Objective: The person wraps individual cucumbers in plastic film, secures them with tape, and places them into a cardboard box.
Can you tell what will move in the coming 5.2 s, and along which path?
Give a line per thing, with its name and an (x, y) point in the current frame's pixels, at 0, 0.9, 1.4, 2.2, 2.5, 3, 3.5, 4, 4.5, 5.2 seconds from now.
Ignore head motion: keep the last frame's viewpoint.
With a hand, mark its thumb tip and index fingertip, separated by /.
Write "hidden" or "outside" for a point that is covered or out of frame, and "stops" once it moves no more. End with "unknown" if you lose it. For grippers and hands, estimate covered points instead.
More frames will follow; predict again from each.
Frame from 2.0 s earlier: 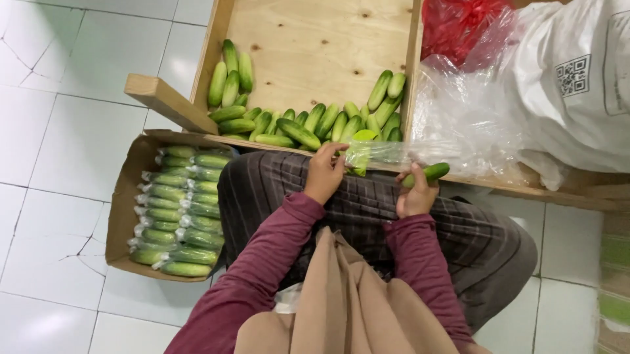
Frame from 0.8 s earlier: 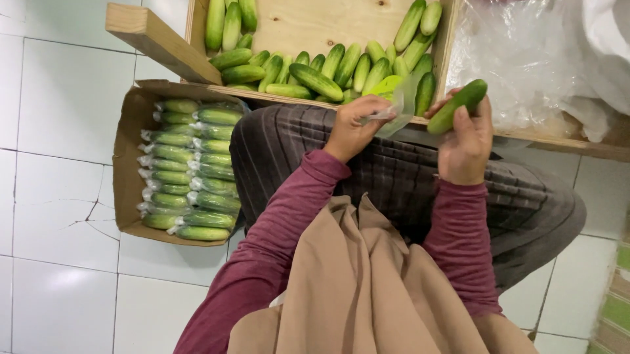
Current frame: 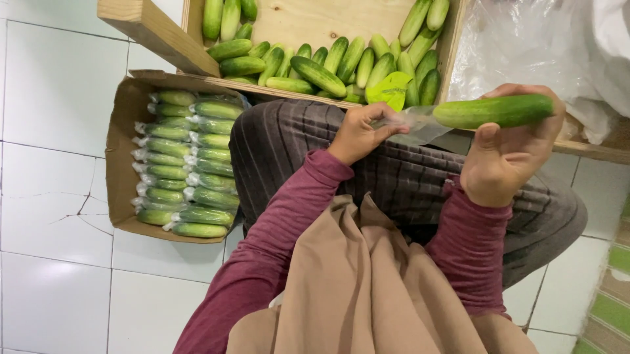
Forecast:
green cucumber: (492, 111) (465, 114) (403, 113) (385, 120) (380, 118) (375, 102) (367, 105) (383, 125) stops
clear plastic bag: (415, 125) (413, 125) (403, 116) (410, 111) (421, 100) (389, 63) (380, 67) (414, 83) (420, 89) (419, 89)
left hand: (406, 131)/(397, 127) (409, 137)/(394, 126) (407, 124)/(405, 106) (411, 123)/(408, 96) (407, 120)/(408, 102) (390, 91)/(378, 86) (371, 79)/(369, 85) (408, 112)/(401, 105) (411, 119)/(407, 112) (408, 119)/(402, 116)
right hand: (486, 123)/(522, 95) (457, 124)/(487, 97) (392, 119)/(407, 95) (445, 86)/(435, 97) (484, 71)/(472, 76) (395, 118)/(399, 115) (394, 131)/(403, 118) (413, 103)/(411, 96) (443, 92)/(435, 83) (507, 52)/(476, 46)

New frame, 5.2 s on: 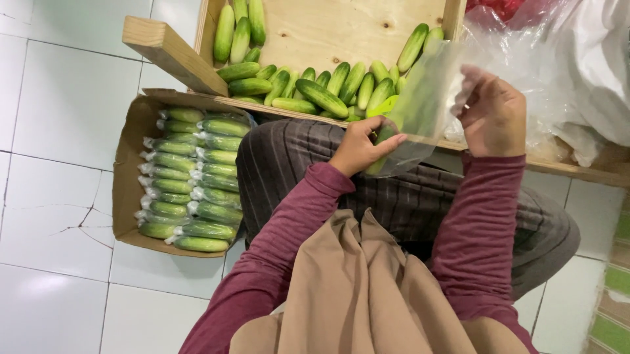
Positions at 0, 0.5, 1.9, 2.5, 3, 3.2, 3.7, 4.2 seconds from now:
green cucumber: (381, 147) (381, 147) (374, 136) (375, 139) (362, 135) (366, 135) (384, 122) (370, 140)
clear plastic bag: (413, 110) (414, 113) (390, 97) (377, 92) (354, 91) (354, 95) (390, 86) (372, 96)
left hand: (403, 138)/(398, 135) (404, 141)/(398, 138) (389, 105)/(383, 110) (376, 105)/(385, 103) (362, 101)/(370, 110) (365, 105)/(371, 114) (392, 121)/(386, 91) (387, 112)/(391, 98)
right hand: (491, 80)/(465, 74) (471, 79)/(469, 82) (401, 134)/(401, 120) (385, 135)/(390, 122) (361, 149)/(359, 125) (373, 142)/(367, 122) (380, 138)/(397, 114) (376, 151)/(377, 137)

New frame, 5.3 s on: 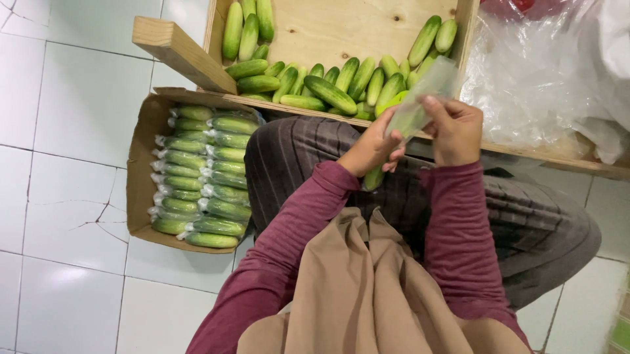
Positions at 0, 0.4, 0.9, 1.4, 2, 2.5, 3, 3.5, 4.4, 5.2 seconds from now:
green cucumber: (379, 167) (380, 168) (380, 172) (381, 176) (378, 182) (379, 185) (387, 175) (390, 165) (433, 126) (404, 117)
clear plastic bag: (409, 116) (413, 113) (419, 125) (418, 134) (417, 139) (415, 151) (410, 148) (411, 143) (429, 120) (401, 111)
left hand: (399, 132)/(411, 105) (403, 130)/(413, 123) (414, 141)/(417, 144) (403, 119)/(412, 152) (420, 148)/(401, 165) (420, 148)/(406, 168) (425, 147)/(416, 167) (418, 142)/(418, 149) (426, 93)/(420, 90) (399, 103)/(396, 96)
right hand: (422, 98)/(425, 101) (456, 92)/(452, 73) (491, 53)/(488, 52) (397, 146)/(399, 140) (506, 89)/(464, 69) (428, 137)/(420, 137) (466, 110)/(461, 118) (484, 124)/(476, 121) (412, 120)/(407, 116) (382, 127)/(386, 125)

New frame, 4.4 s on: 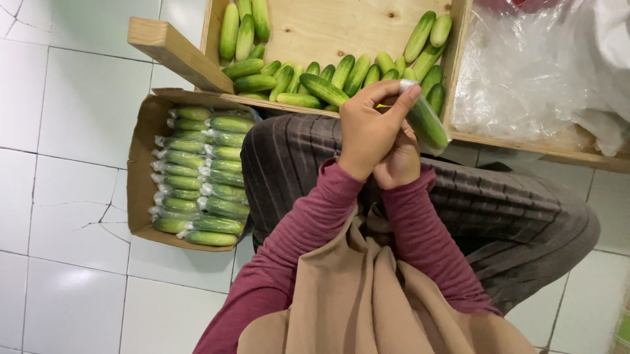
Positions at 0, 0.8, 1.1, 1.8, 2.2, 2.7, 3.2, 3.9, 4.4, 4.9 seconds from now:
green cucumber: (427, 122) (400, 114) (394, 120) (419, 160) (413, 155) (410, 146) (413, 162) (402, 165) (393, 164) (390, 173)
clear plastic bag: (423, 116) (397, 108) (392, 113) (419, 152) (410, 148) (405, 136) (415, 154) (405, 157) (398, 154) (393, 163)
left hand: (418, 89)/(412, 85) (394, 100)/(391, 93) (389, 106)/(385, 101) (425, 136)/(422, 128) (415, 116)/(409, 115) (410, 114)/(405, 114) (425, 138)/(424, 127) (418, 146)/(414, 138) (410, 145)/(409, 136) (402, 127)/(409, 121)
right hand: (408, 117)/(403, 113) (378, 124)/(383, 122) (392, 119)/(387, 123) (432, 122)/(436, 122) (423, 131)/(422, 130) (397, 137)/(390, 140) (425, 133)/(426, 138) (415, 142)/(418, 125) (410, 137)/(406, 131) (415, 130)/(409, 126)

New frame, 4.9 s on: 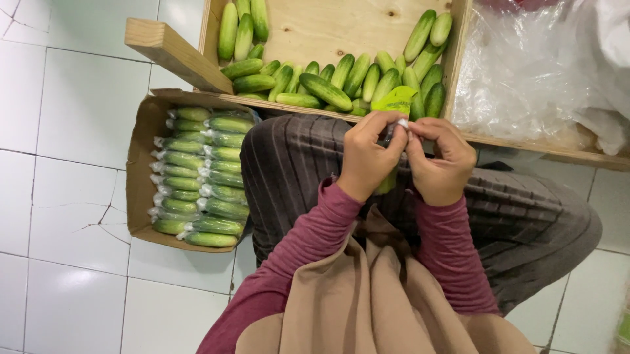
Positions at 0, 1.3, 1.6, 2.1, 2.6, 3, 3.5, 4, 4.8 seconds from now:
green cucumber: (389, 169) (385, 187) (381, 188) (356, 187) (277, 156) (194, 167) (177, 122) (193, 134) (192, 142)
clear plastic bag: (392, 159) (388, 181) (383, 182) (359, 181) (274, 150) (192, 165) (174, 121) (190, 134) (187, 141)
left hand: (401, 123)/(408, 117) (407, 143)/(409, 134) (394, 146)/(391, 143) (377, 149)/(378, 135) (258, 128)/(241, 121) (179, 160)/(182, 150) (206, 143)/(187, 138) (209, 155)/(200, 151) (203, 152)/(188, 149)
right hand: (414, 126)/(408, 122) (413, 137)/(413, 135) (407, 136)/(404, 139) (392, 131)/(389, 137) (289, 166)/(279, 147) (204, 177)/(200, 159) (181, 132)/(186, 126) (207, 139)/(203, 128) (204, 144)/(203, 136)

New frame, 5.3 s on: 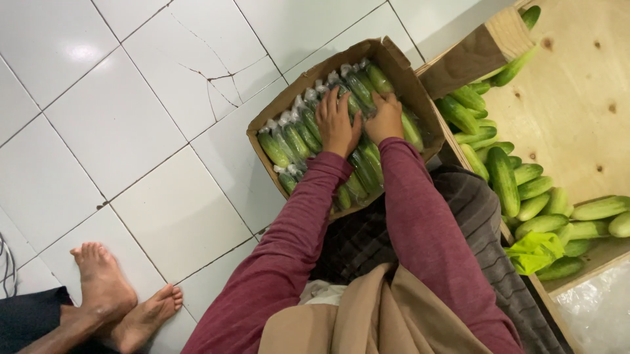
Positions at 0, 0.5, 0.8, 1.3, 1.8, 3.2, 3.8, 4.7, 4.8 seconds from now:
lime green cloth: (534, 252) (534, 252) (534, 252) (538, 256) (533, 247) (528, 240) (546, 260) (571, 295) (566, 293)
green cucumber: (467, 96) (467, 96) (467, 96) (467, 96) (467, 96) (463, 83) (621, 270) (548, 239) (558, 237)
left hand: (358, 112)/(348, 94) (356, 116)/(349, 100) (367, 123)/(366, 109) (536, 194)/(543, 185) (516, 220)/(516, 215) (455, 96)/(464, 94) outside (569, 208)/(546, 196) (581, 209)/(554, 187)
right hand: (371, 118)/(373, 94) (390, 108)/(405, 86) (530, 171)/(545, 155) (557, 266)/(559, 259) (508, 251)/(543, 251) (508, 245)/(529, 240) (538, 263)/(544, 263) (575, 310)/(579, 310) (570, 307)/(574, 307)

